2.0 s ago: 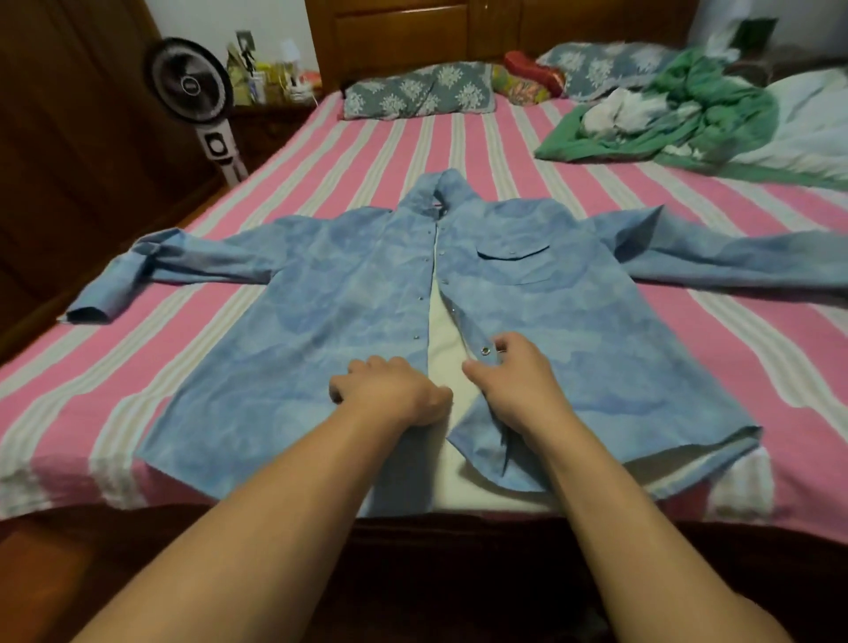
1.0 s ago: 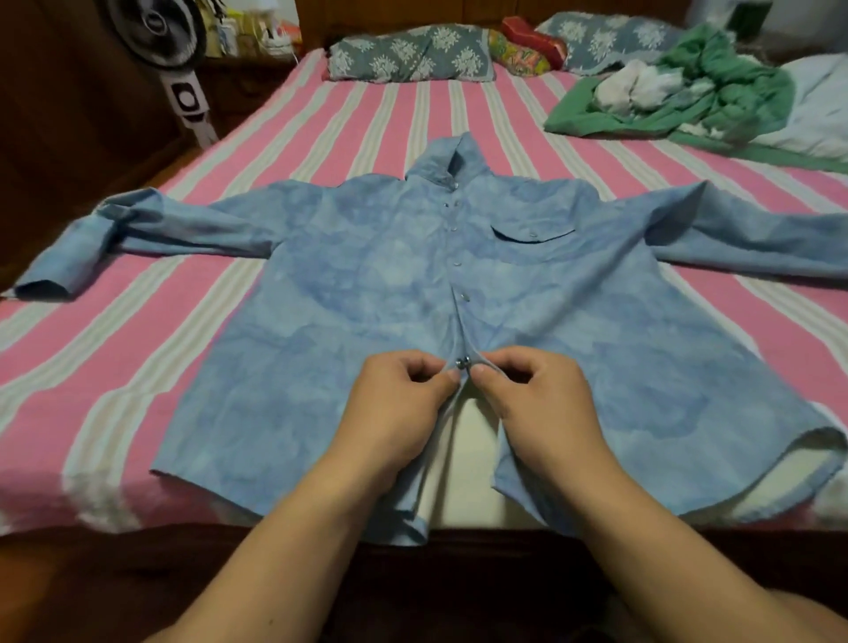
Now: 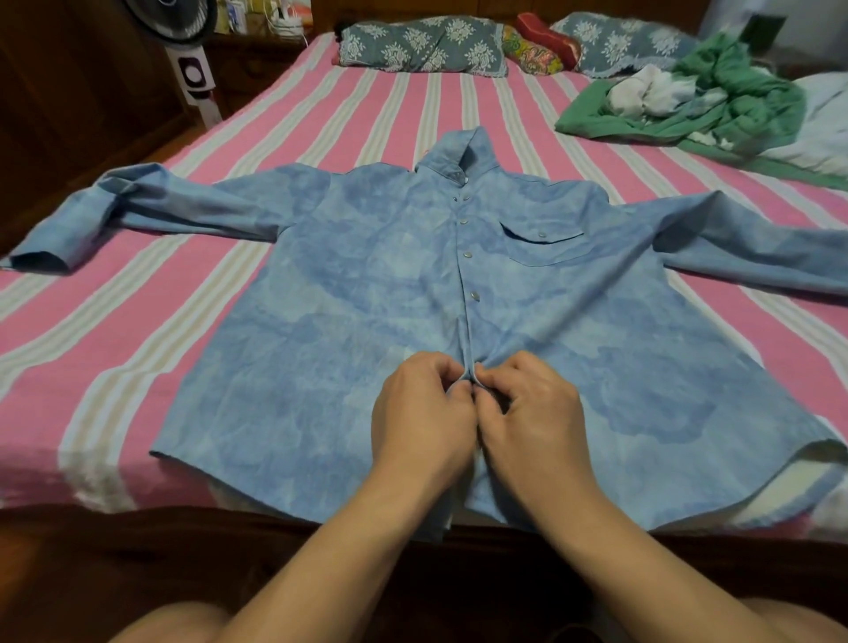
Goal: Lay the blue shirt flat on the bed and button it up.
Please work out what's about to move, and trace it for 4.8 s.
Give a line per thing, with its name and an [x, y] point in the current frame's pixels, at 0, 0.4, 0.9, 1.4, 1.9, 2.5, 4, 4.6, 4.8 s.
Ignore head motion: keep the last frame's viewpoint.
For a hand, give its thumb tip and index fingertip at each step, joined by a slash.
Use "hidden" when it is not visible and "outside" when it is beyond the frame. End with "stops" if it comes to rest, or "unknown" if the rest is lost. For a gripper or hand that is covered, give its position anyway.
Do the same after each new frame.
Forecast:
left hand: [464, 377]/[469, 386] [445, 381]/[439, 428] [438, 292]/[430, 319] [467, 327]/[449, 333] [462, 320]/[453, 321] [455, 321]/[456, 320] [466, 277]/[442, 282] [466, 263]/[455, 274] [460, 266]/[460, 274]
right hand: [477, 386]/[468, 389] [503, 380]/[532, 433] [481, 328]/[490, 323] [493, 324]/[497, 318] [479, 319]/[476, 307] [463, 328]/[470, 317] [478, 284]/[486, 273] [460, 263]/[467, 267] [461, 270]/[466, 269]

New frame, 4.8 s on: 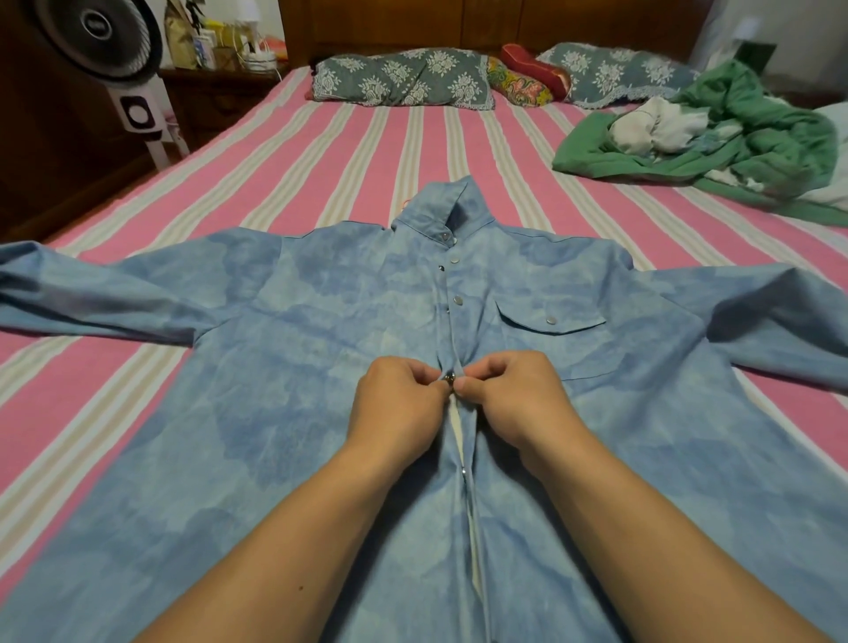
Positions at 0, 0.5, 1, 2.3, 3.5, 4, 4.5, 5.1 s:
blue button-up shirt: [461, 444] [451, 444] [464, 440] [453, 391] [452, 383] [452, 384] [451, 387] [455, 380]
left hand: [449, 380]/[449, 392] [442, 395]/[447, 396] [425, 358]/[422, 369] [416, 283]/[424, 287] [455, 323]/[444, 317] [441, 322]/[441, 319] [434, 311]/[432, 322] [417, 278]/[404, 268]
right hand: [450, 384]/[458, 385] [464, 393]/[456, 410] [520, 341]/[508, 349] [452, 316]/[476, 317] [457, 312]/[451, 307] [456, 317]/[454, 311] [450, 319]/[450, 313] [469, 269]/[477, 274]

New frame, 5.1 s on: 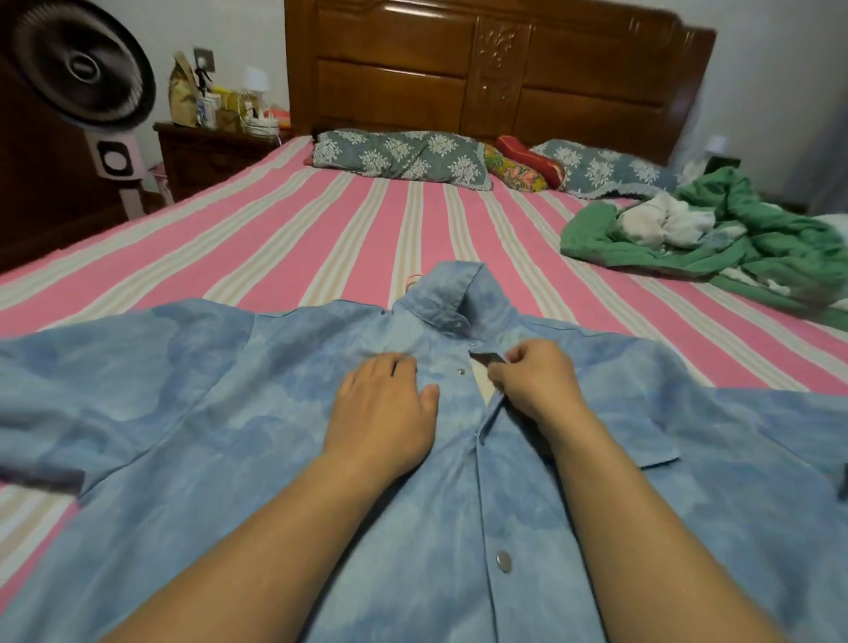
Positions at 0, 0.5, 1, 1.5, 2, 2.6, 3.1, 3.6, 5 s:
blue button-up shirt: [477, 530] [469, 514] [476, 519] [475, 512] [475, 510] [475, 508] [473, 509] [466, 479] [471, 499]
left hand: [430, 380]/[410, 364] [443, 369]/[430, 361] [458, 373]/[443, 372] [462, 354]/[455, 365] [456, 357]/[459, 366] [464, 359]/[447, 373] [481, 347]/[462, 363] [461, 320]/[475, 295] [453, 324]/[455, 341]
right hand: [492, 370]/[503, 377] [499, 353]/[511, 358] [482, 344]/[474, 338] [475, 360]/[468, 357] [467, 362]/[466, 361] [515, 376]/[498, 347] [513, 332]/[508, 343] [529, 324]/[549, 316] [469, 336]/[458, 331]

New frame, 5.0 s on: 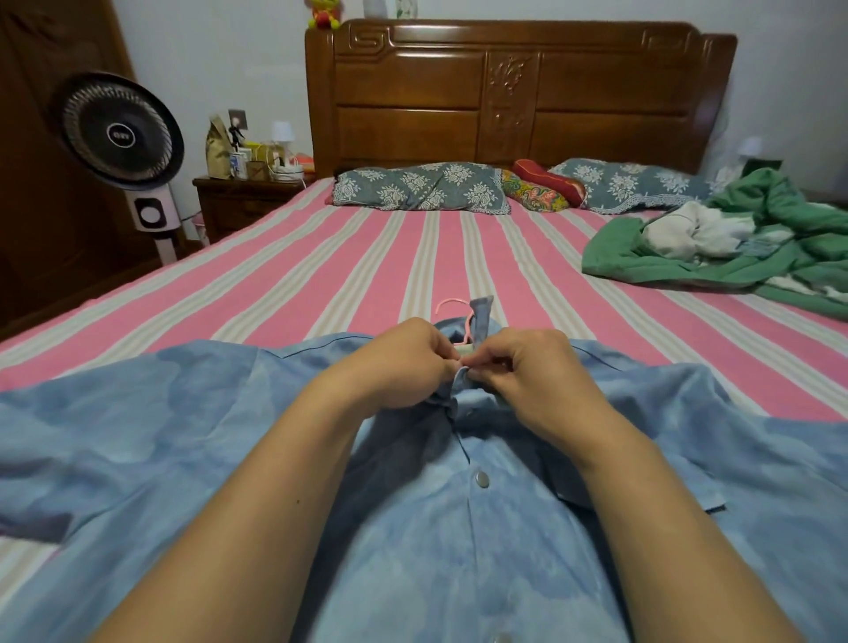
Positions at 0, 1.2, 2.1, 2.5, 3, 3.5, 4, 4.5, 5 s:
blue button-up shirt: [477, 557] [478, 565] outside outside outside outside hidden hidden hidden
left hand: [452, 357]/[456, 375] [493, 418]/[476, 378] outside/[537, 517] outside/[534, 523] outside outside unknown
right hand: [469, 369]/[457, 363] [508, 383]/[516, 361] [636, 493]/[631, 485] [638, 511]/[633, 508] outside unknown

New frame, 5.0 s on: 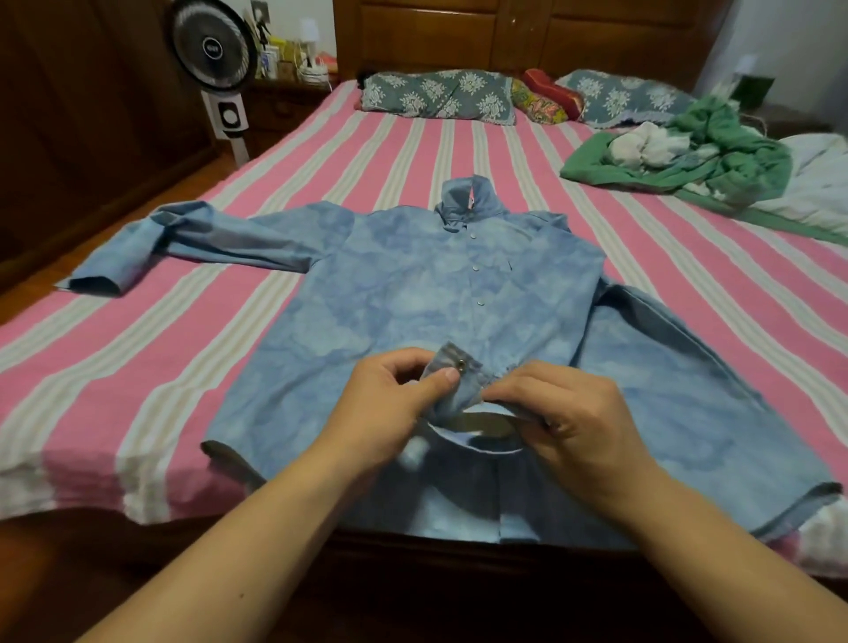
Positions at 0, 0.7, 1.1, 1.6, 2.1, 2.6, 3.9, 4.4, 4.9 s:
blue button-up shirt: [474, 338] [483, 339] [482, 342] [414, 324] [357, 256] [415, 334] [515, 341] [495, 340] [491, 349]
left hand: [452, 377]/[461, 378] [457, 416]/[478, 413] [416, 388]/[441, 396] [167, 351]/[188, 333] [49, 386]/[51, 371] [216, 334]/[220, 300] [565, 428]/[528, 342] [473, 471]/[492, 454] [476, 469]/[470, 488]
right hand: [495, 390]/[482, 392] [480, 422]/[459, 393] [504, 416]/[473, 400] [324, 383]/[390, 386] [142, 284]/[125, 270] [361, 51]/[310, 5] [558, 353]/[548, 341] [547, 390]/[533, 385] [488, 459]/[487, 455]

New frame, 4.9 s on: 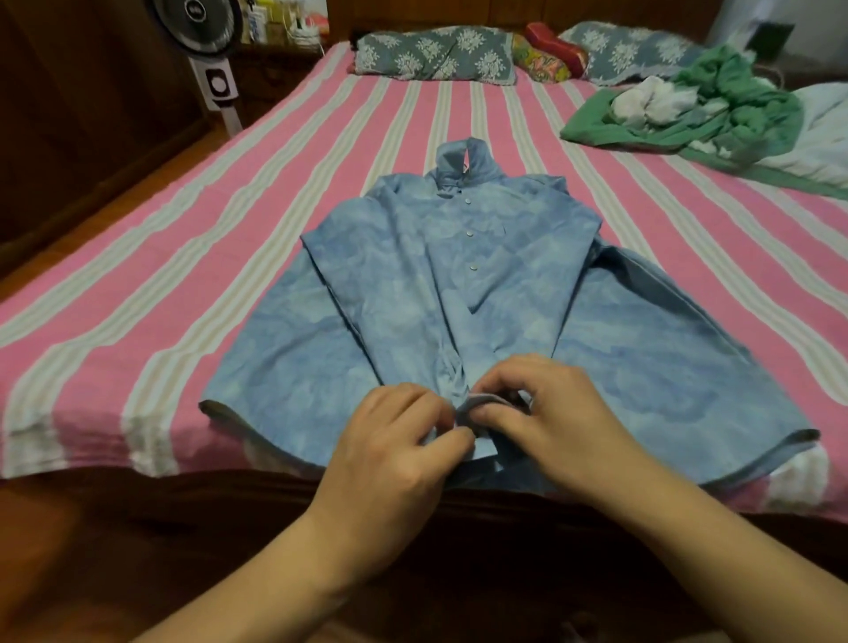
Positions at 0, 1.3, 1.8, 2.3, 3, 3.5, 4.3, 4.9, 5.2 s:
left hand: [456, 419]/[451, 437] [453, 432]/[455, 415] [439, 438]/[466, 431] [452, 421]/[462, 424] [463, 414]/[473, 392] [484, 392]/[493, 397] [456, 273]/[463, 281] [402, 224]/[398, 212] [400, 230]/[394, 218]
right hand: [467, 410]/[467, 407] [462, 436]/[469, 418] [459, 430]/[450, 421] [476, 411]/[459, 412] [580, 370]/[542, 358] [518, 409]/[503, 395] [548, 258]/[556, 302] [510, 189]/[516, 185] [507, 188]/[516, 188]

